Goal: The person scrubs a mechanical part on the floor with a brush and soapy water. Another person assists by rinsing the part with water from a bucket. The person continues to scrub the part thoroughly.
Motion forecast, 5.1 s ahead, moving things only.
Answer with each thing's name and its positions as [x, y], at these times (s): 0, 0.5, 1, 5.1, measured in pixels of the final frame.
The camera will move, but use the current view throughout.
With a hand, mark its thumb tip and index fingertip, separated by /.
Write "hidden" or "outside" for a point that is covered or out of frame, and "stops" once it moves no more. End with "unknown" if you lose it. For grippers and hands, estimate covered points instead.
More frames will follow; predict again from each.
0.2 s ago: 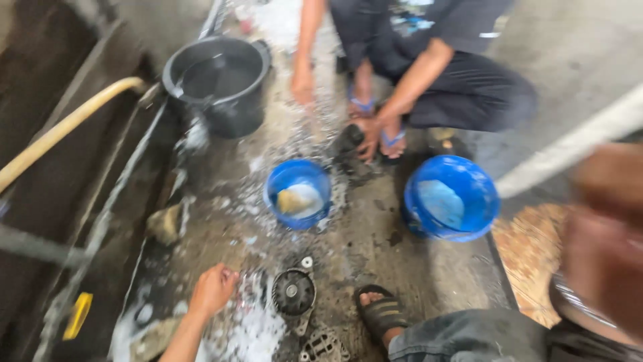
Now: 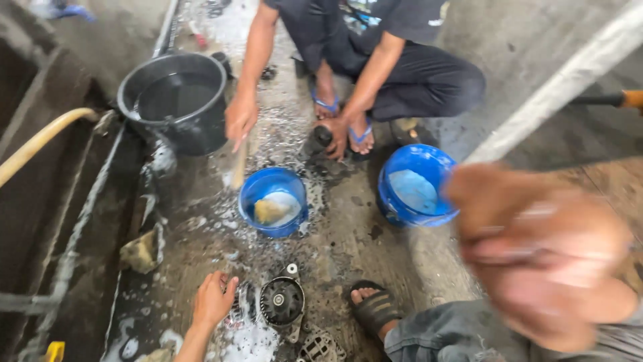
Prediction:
left hand: [234, 279]/[227, 280] [250, 270]/[240, 273] [249, 290]/[225, 275] [263, 300]/[253, 282]
right hand: [513, 287]/[488, 260] [303, 311]/[313, 310] outside unknown

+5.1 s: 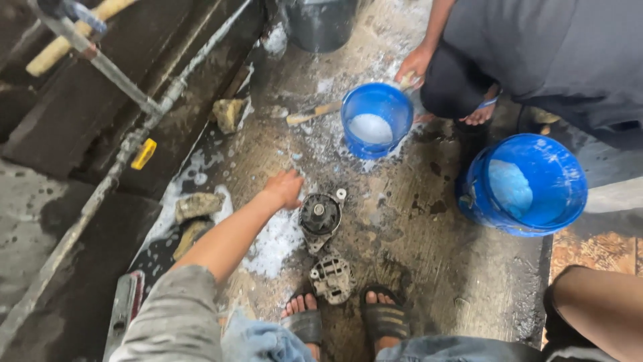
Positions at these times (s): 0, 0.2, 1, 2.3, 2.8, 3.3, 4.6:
round metal alternator stator: hidden hidden [289, 196] [301, 181] [334, 201] [370, 223] [356, 222]
left hand: [301, 203]/[300, 184] [297, 208]/[298, 183] [290, 208]/[286, 186] [309, 196]/[293, 166] [350, 200]/[350, 169] [381, 243]/[372, 209] [355, 232]/[356, 207]

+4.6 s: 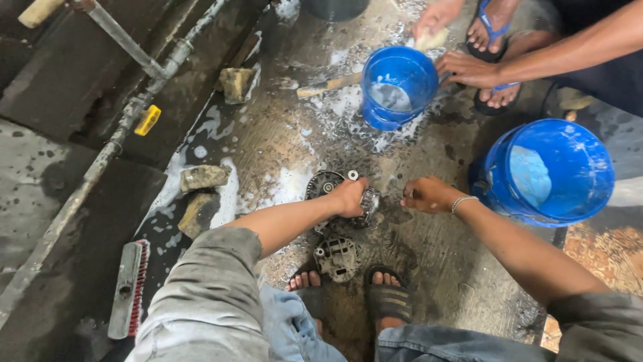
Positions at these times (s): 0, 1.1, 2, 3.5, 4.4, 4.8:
round metal alternator stator: [364, 203] [366, 197] [364, 200] [374, 200] [384, 204] [384, 205]
wooden-handled wire brush: [329, 85] [329, 85] [313, 107] [402, 197] stops
left hand: [362, 214]/[364, 188] [358, 212]/[366, 190] [362, 215]/[363, 188] [386, 210]/[375, 205] [397, 216]/[384, 192] [396, 220]/[381, 191]
right hand: [403, 203]/[405, 197] [323, 102]/[321, 93] [318, 111]/[316, 106] [420, 216]/[414, 211] [400, 217]/[404, 200] [406, 216]/[409, 201]

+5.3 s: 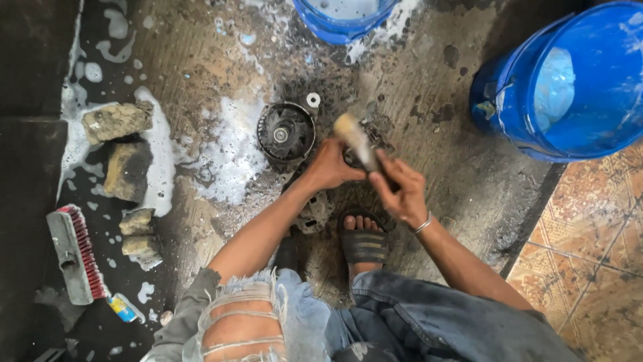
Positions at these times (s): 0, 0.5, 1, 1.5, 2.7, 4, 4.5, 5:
round metal alternator stator: [360, 149] [357, 154] [361, 151] [361, 153] [355, 164] [364, 147] [362, 131] [368, 127]
wooden-handled wire brush: [362, 149] [377, 139] [387, 133] [390, 136] [371, 156] [422, 128] [389, 125] [386, 162]
left hand: [368, 176]/[361, 147] [363, 180]/[353, 140] [367, 184]/[362, 149] [366, 186]/[358, 153] [362, 185]/[357, 154] [361, 120]/[379, 135] [365, 121]/[374, 120] [366, 113]/[378, 114]
right hand: [372, 175]/[376, 154] [378, 167]/[385, 155] [392, 159]/[398, 144] [397, 162]/[402, 145] [381, 177]/[383, 161] [429, 154]/[440, 132] [392, 153]/[401, 131] [385, 189]/[396, 170]

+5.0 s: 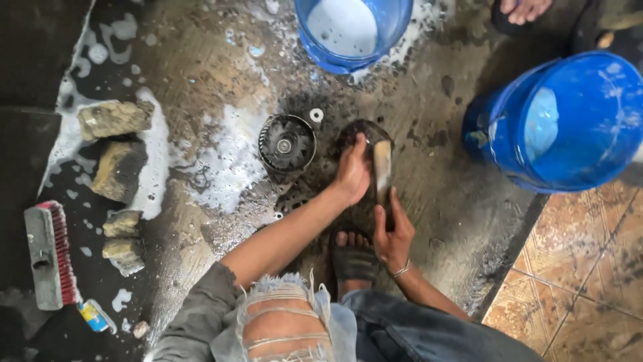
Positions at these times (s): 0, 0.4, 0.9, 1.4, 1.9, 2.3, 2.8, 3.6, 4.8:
wooden-handled wire brush: [383, 181] [376, 180] [377, 143] [379, 150] [381, 187] [370, 187] [376, 154] [372, 156] [390, 135]
left hand: [366, 133]/[376, 134] [362, 131]/[376, 138] [370, 138]/[383, 150] [366, 126]/[379, 142] [355, 127]/[378, 140] [351, 124]/[374, 134] [363, 127]/[373, 129] [356, 122]/[368, 130] [365, 129]/[364, 132]
right hand: [380, 207]/[392, 189] [377, 207]/[387, 190] [377, 174]/[389, 156] [383, 182]/[392, 166] [380, 216]/[391, 199] [371, 214]/[382, 196] [376, 185]/[386, 165] [374, 186]/[384, 165] [391, 163]/[399, 148]

